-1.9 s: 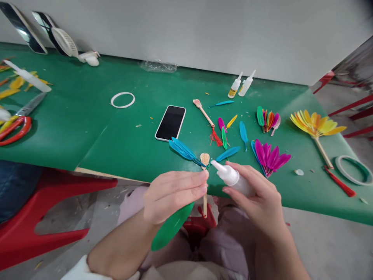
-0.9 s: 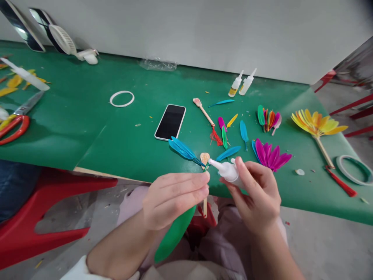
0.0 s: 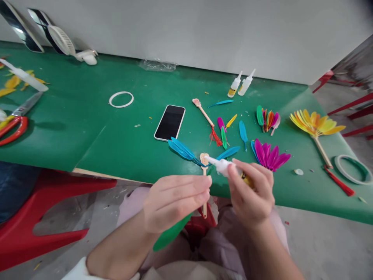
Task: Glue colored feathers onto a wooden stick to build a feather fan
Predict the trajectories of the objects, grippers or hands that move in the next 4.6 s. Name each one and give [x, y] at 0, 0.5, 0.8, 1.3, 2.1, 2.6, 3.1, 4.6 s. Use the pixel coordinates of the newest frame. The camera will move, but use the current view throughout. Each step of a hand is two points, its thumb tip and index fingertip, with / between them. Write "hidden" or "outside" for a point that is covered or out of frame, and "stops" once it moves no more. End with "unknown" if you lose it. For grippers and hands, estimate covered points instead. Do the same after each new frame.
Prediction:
white glue bottle: [230, 170] [258, 155] [255, 153] [284, 137] [234, 129] [260, 128] [259, 131] [246, 119]
green feather: [172, 232] [166, 186] [164, 169] [179, 219] [180, 203] [186, 215] [192, 222] [199, 183]
right hand: [232, 176]/[235, 166] [248, 158]/[254, 148] [245, 156]/[250, 150] [297, 133]/[291, 123] [223, 129]/[241, 134] [263, 118]/[247, 119] [263, 122]/[248, 127] [245, 112]/[247, 102]

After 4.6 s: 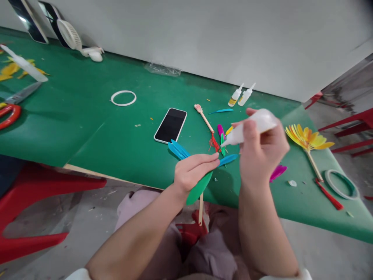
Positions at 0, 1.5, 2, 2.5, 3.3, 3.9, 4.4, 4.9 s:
white glue bottle: [251, 128] [259, 133] [259, 132] [257, 131] [255, 131] [256, 132] [262, 133] [258, 136]
green feather: [199, 187] [199, 194] [199, 195] stops
left hand: [215, 170]/[222, 163] [216, 175]/[224, 168] stops
right hand: [251, 122]/[252, 113] [278, 123]/[251, 123] [283, 119]/[253, 124] [284, 118]/[252, 123] [282, 120]/[250, 124] [280, 118]/[251, 124] [281, 121]/[255, 125] [272, 130]/[249, 128]

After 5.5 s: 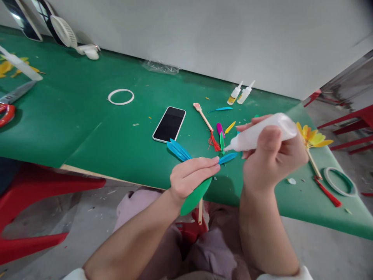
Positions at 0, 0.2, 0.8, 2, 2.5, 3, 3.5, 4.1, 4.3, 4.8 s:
white glue bottle: [261, 133] [263, 130] [257, 134] [238, 135] stops
green feather: [196, 196] [195, 197] [195, 197] [202, 127] [224, 142] [229, 151] stops
wooden stick with blue feathers: [201, 207] [201, 207] [201, 207] [201, 207] [201, 207] [203, 177] stops
left hand: [213, 175]/[223, 169] [213, 176]/[223, 169] [212, 176]/[223, 169] [207, 134]/[201, 142] [217, 154]/[214, 154] [202, 181]/[202, 180] [204, 182]/[203, 179] [203, 181]/[203, 177] [198, 169]/[203, 164] [196, 167]/[200, 167]
right hand: [275, 126]/[252, 126] [281, 121]/[255, 124] [268, 126]/[249, 126] [233, 144]/[243, 134] [221, 145]/[224, 153] [226, 151]/[228, 159] stops

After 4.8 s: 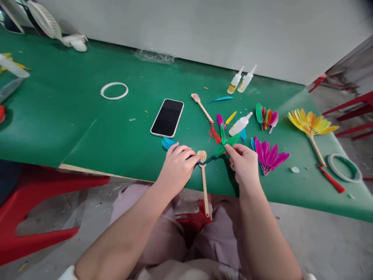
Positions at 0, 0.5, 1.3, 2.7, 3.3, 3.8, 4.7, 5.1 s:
green feather: [230, 143] [227, 144] [228, 145] [225, 145] [226, 142] [220, 149] [254, 149] [256, 146]
left hand: [197, 160]/[201, 160] [198, 164]/[206, 164] [199, 165]/[206, 164] [198, 174]/[206, 172] [198, 177]/[206, 173] [197, 154]/[198, 151] [208, 164]/[205, 154] [229, 128]/[230, 109]
right hand: [226, 144]/[228, 152] [225, 145]/[240, 133] [228, 144]/[239, 131] [230, 139]/[231, 140] [227, 141]/[228, 143] [219, 150]/[214, 146] [252, 148]/[251, 150] [259, 144]/[248, 144]

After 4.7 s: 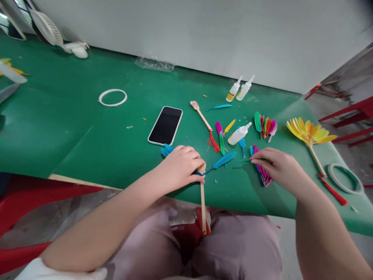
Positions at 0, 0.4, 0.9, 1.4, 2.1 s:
green feather: [254, 160] [256, 157] [253, 156] [260, 159] [272, 165]
green feather: [221, 142] [221, 142] [235, 123] [238, 127] [234, 146]
left hand: [207, 176]/[203, 166] [228, 138]/[229, 118] [230, 112]/[231, 111] [233, 116]/[239, 116] [232, 137]/[237, 133]
right hand: [253, 160]/[251, 162] [260, 155]/[248, 154] [274, 158]/[250, 156] [248, 145]/[238, 150] [217, 156]/[218, 160]

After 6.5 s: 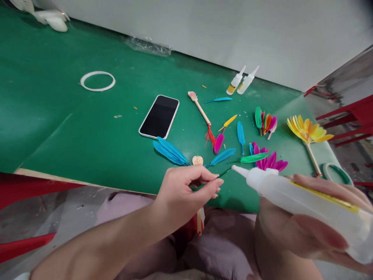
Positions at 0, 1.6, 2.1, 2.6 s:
green feather: [211, 180] [203, 173] [204, 176] [204, 177]
left hand: [220, 181]/[217, 188] [216, 172]/[212, 179] [216, 175]/[212, 181] [217, 176]/[213, 181]

